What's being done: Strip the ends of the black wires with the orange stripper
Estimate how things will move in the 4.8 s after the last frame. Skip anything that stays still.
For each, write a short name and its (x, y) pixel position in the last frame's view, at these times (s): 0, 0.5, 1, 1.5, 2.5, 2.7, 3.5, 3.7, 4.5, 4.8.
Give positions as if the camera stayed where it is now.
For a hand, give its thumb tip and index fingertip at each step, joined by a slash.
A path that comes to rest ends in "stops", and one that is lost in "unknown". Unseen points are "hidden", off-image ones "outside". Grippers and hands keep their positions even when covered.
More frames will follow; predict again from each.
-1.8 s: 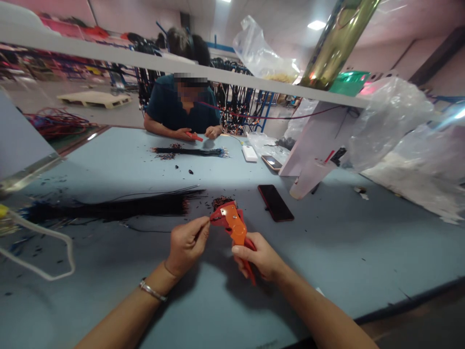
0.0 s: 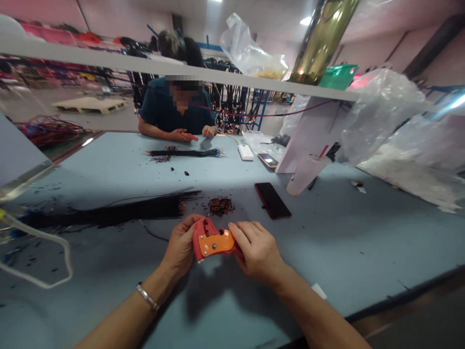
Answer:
orange and red wire stripper: (226, 242) (224, 242) (226, 237) (228, 235) (222, 225) (232, 212) (228, 237) (221, 258) (235, 239) (250, 226)
single thin black wire: (168, 239) (174, 241) (178, 241) (178, 242) (176, 241) (172, 242) (157, 246) (158, 245) (160, 245) (165, 244)
left hand: (209, 223)/(205, 223) (216, 231)/(214, 228) (224, 235)/(223, 234) (223, 237)/(218, 241) (215, 221)/(216, 224) (211, 218)/(210, 225) (192, 216)/(192, 219) (193, 218)/(193, 222) (197, 219)/(198, 222) (201, 218)/(203, 222)
right hand: (234, 244)/(228, 225) (233, 245)/(227, 226) (232, 241)/(229, 224) (232, 237)/(232, 232) (228, 230)/(228, 227) (230, 225)/(230, 220) (233, 244)/(219, 246) (222, 262)/(207, 264) (239, 245)/(226, 243) (247, 249)/(242, 236)

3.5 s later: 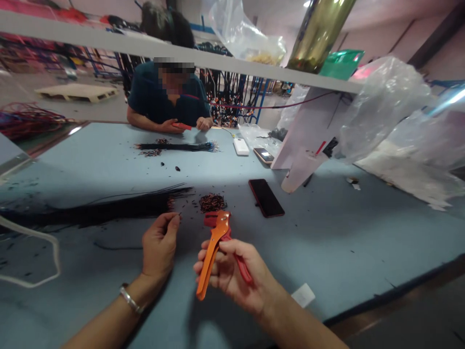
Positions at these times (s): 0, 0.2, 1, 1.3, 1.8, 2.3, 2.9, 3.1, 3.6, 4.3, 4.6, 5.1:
orange and red wire stripper: (217, 239) (208, 261) (224, 240) (240, 227) (220, 230) (220, 234) (221, 236) (221, 237) stops
single thin black wire: (141, 248) (141, 247) (144, 248) (149, 246) (147, 242) (153, 236) stops
left hand: (180, 217)/(180, 219) (181, 219)/(182, 222) (185, 220)/(187, 222) (190, 218)/(192, 222) (186, 217)/(187, 220) (191, 222)/(194, 225) (193, 224)/(196, 228) stops
right hand: (221, 247)/(207, 249) (210, 265)/(193, 268) (227, 247)/(215, 245) (236, 252)/(231, 238) (227, 255)/(214, 247) (224, 265)/(212, 253) (222, 266)/(217, 255) (220, 267)/(216, 256) (221, 271)/(217, 258) (215, 267)/(219, 261) stops

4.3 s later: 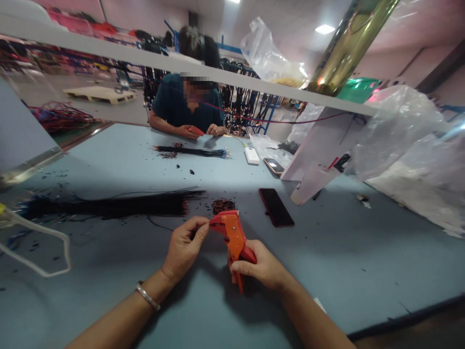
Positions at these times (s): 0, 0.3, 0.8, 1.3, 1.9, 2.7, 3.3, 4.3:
orange and red wire stripper: (236, 242) (236, 242) (236, 242) (235, 242) (233, 242) (234, 240) (247, 230) (241, 232)
right hand: (230, 268)/(232, 263) (231, 267)/(232, 264) (231, 267)/(230, 264) (227, 266)/(232, 267) (225, 263)/(231, 268) (224, 257)/(231, 264) (237, 244)/(239, 248) (237, 250)/(230, 245)

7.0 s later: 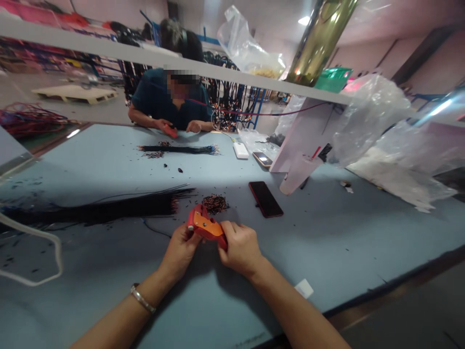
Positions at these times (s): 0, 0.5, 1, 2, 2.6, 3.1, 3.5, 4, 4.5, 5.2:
orange and red wire stripper: (217, 231) (215, 228) (215, 226) (243, 214) (239, 216) (226, 228) (226, 227) (229, 231) (221, 243) (227, 243)
single thin black wire: (170, 236) (169, 236) (169, 235) (167, 236) (161, 236) (162, 235) (162, 236) (152, 234) (164, 232) (177, 233)
left hand: (208, 227)/(203, 238) (207, 224)/(206, 226) (206, 222)/(207, 224) (203, 220)/(205, 226) (193, 216)/(196, 221) (198, 218)/(202, 219) (194, 218)/(197, 223) (185, 214)/(186, 215) (202, 222)/(206, 223) (214, 238)/(220, 238)
right hand: (222, 241)/(220, 232) (220, 239)/(218, 230) (220, 237)/(219, 230) (236, 227)/(233, 223) (239, 229)/(230, 226) (231, 245)/(219, 242) (230, 246)/(220, 241) (230, 247)/(229, 226) (222, 265)/(223, 235) (225, 234)/(222, 237)

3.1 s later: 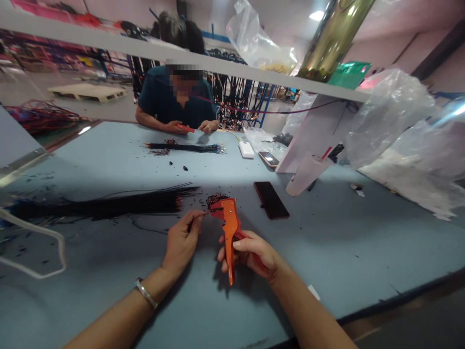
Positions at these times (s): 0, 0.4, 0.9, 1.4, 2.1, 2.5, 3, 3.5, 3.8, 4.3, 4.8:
orange and red wire stripper: (231, 229) (231, 228) (233, 232) (225, 244) (231, 244) (231, 244) (231, 244) (229, 242) (234, 235) (237, 222) (232, 227)
single thin black wire: (166, 233) (166, 234) (156, 231) (168, 230) (181, 231) (179, 233) (172, 232) (165, 231) (157, 232) (158, 232) (161, 230)
left hand: (201, 217)/(205, 218) (198, 216)/(201, 222) (189, 213)/(190, 213) (206, 221)/(210, 222) (218, 238)/(223, 238) (221, 237)/(223, 240) (212, 229)/(215, 229) (204, 223)/(206, 221) (193, 215)/(194, 214) (197, 216)/(198, 213) (195, 216)/(199, 216)
right hand: (234, 246)/(223, 242) (234, 246)/(224, 241) (233, 247)/(233, 226) (225, 265)/(227, 235) (229, 235)/(226, 236) (236, 236)/(235, 242) (244, 224)/(242, 229) (234, 258)/(229, 233) (241, 247)/(236, 231) (242, 250)/(229, 228) (239, 257)/(223, 237)

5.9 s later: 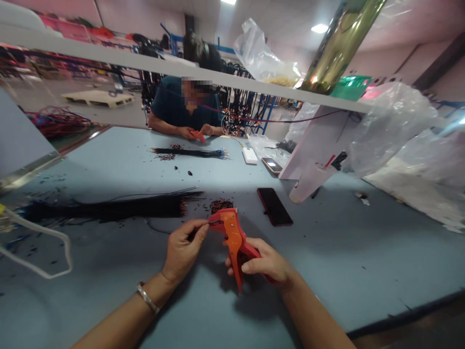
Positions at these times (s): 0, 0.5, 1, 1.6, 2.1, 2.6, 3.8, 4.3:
right hand: (243, 272)/(228, 249) (244, 273)/(228, 248) (242, 272)/(230, 254) (242, 272)/(231, 255) (244, 272)/(232, 253) (242, 275)/(232, 257) (241, 274)/(231, 256) (236, 271)/(232, 259)

